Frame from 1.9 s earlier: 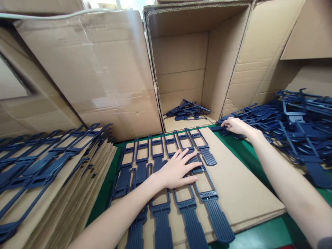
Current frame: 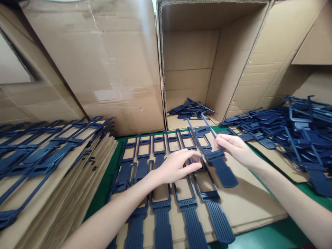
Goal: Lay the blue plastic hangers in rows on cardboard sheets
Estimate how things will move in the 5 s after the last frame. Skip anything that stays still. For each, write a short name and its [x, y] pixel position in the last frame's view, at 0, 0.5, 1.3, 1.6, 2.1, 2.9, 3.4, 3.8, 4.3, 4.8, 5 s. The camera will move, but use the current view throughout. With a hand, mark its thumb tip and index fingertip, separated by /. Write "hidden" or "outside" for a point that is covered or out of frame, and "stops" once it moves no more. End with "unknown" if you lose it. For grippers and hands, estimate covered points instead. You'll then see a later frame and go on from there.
blue plastic hanger: [211, 150] [247, 166] [253, 181] [250, 187] [247, 193] [246, 192] [246, 193] [244, 193] [240, 189] [239, 189] [237, 191]
left hand: [202, 166]/[203, 161] [201, 184]/[206, 172] stops
right hand: [216, 140]/[218, 149] [235, 154]/[244, 160] [250, 171]/[253, 177] [248, 178]/[250, 183] [233, 168]/[249, 185] [217, 159]/[214, 161] [219, 156]/[216, 161] [210, 164]/[208, 163] [219, 168]/[211, 160] [225, 171]/[223, 167] [224, 171]/[222, 167]

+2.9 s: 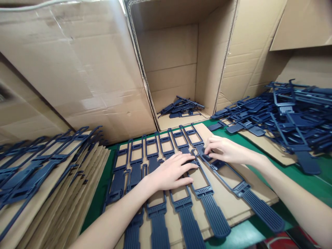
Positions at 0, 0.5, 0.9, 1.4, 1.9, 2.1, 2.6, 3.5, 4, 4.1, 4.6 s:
blue plastic hanger: [237, 185] [237, 185] [235, 186] [231, 182] [232, 182] [230, 184] [224, 186] stops
right hand: [208, 155]/[206, 157] [211, 152]/[209, 157] [202, 161]/[201, 160] [211, 164]/[203, 157] [218, 166]/[216, 162] [217, 166]/[215, 162] [213, 168]/[207, 164] [207, 152]/[202, 152] [207, 156]/[202, 153] [209, 158]/[204, 154] [213, 171]/[205, 164]

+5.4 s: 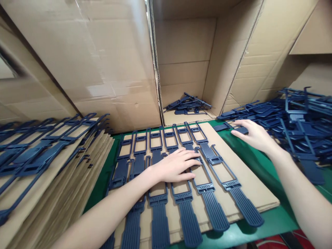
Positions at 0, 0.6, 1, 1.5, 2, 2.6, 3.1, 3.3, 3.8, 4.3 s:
blue plastic hanger: [236, 125] [236, 128] [235, 127] [237, 124] [232, 123] [224, 122] [190, 154] [192, 152] [199, 154] [223, 132]
left hand: [197, 178]/[202, 167] [196, 178]/[201, 166] [196, 177]/[202, 166] [196, 177]/[202, 167] [196, 179]/[202, 167] [194, 152]/[194, 138] [191, 147]/[193, 142] [190, 147]/[193, 142] [198, 157]/[203, 155] [196, 169]/[201, 159]
right hand: [232, 132]/[230, 125] [235, 135]/[234, 131] [232, 133]/[236, 127] [235, 128]/[241, 125] unknown

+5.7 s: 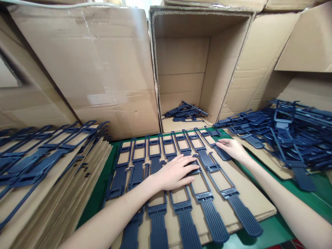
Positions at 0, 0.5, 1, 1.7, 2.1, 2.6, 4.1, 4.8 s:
blue plastic hanger: [214, 143] [214, 144] [214, 144] [207, 144] [207, 144] [214, 144] stops
blue plastic hanger: hidden hidden hidden hidden hidden hidden [202, 160] [205, 168]
left hand: [195, 180]/[201, 169] [195, 181]/[200, 169] [195, 181]/[200, 169] [195, 181]/[200, 169] [195, 181]/[200, 169] [195, 180]/[200, 169] [193, 155]/[194, 148] [205, 179]/[207, 165]
right hand: [215, 143]/[216, 142] [215, 144]/[216, 142] [217, 141]/[216, 136] [204, 158]/[196, 149] [204, 158]/[197, 149] [224, 139]/[220, 133] [214, 156]/[213, 160] [219, 149]/[208, 151]

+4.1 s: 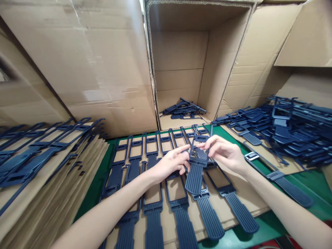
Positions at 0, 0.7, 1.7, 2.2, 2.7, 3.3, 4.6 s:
blue plastic hanger: [199, 158] [202, 166] [249, 170] [244, 176] [241, 179] [239, 178] [243, 182]
left hand: [190, 153]/[191, 146] [201, 177]/[203, 162] [203, 201]/[212, 178] [203, 200]/[209, 181] [203, 198]/[208, 179] stops
right hand: [211, 154]/[210, 158] [216, 147]/[205, 149] [234, 149]/[230, 149] [226, 158]/[241, 166] [224, 159]/[246, 172] [227, 160]/[239, 162] [231, 163]/[229, 160]

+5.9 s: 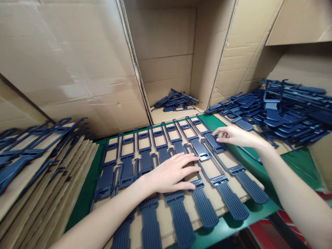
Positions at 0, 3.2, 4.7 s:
blue plastic hanger: [217, 177] [217, 177] [245, 194]
blue plastic hanger: [205, 133] [205, 133] [225, 134]
blue plastic hanger: [234, 166] [236, 168] [264, 179]
cardboard sheet: [171, 179] [168, 184] [180, 201]
left hand: [197, 191]/[202, 171] [76, 246]/[78, 232] outside/[47, 229]
right hand: [215, 141]/[213, 138] [250, 171]/[245, 169] unknown

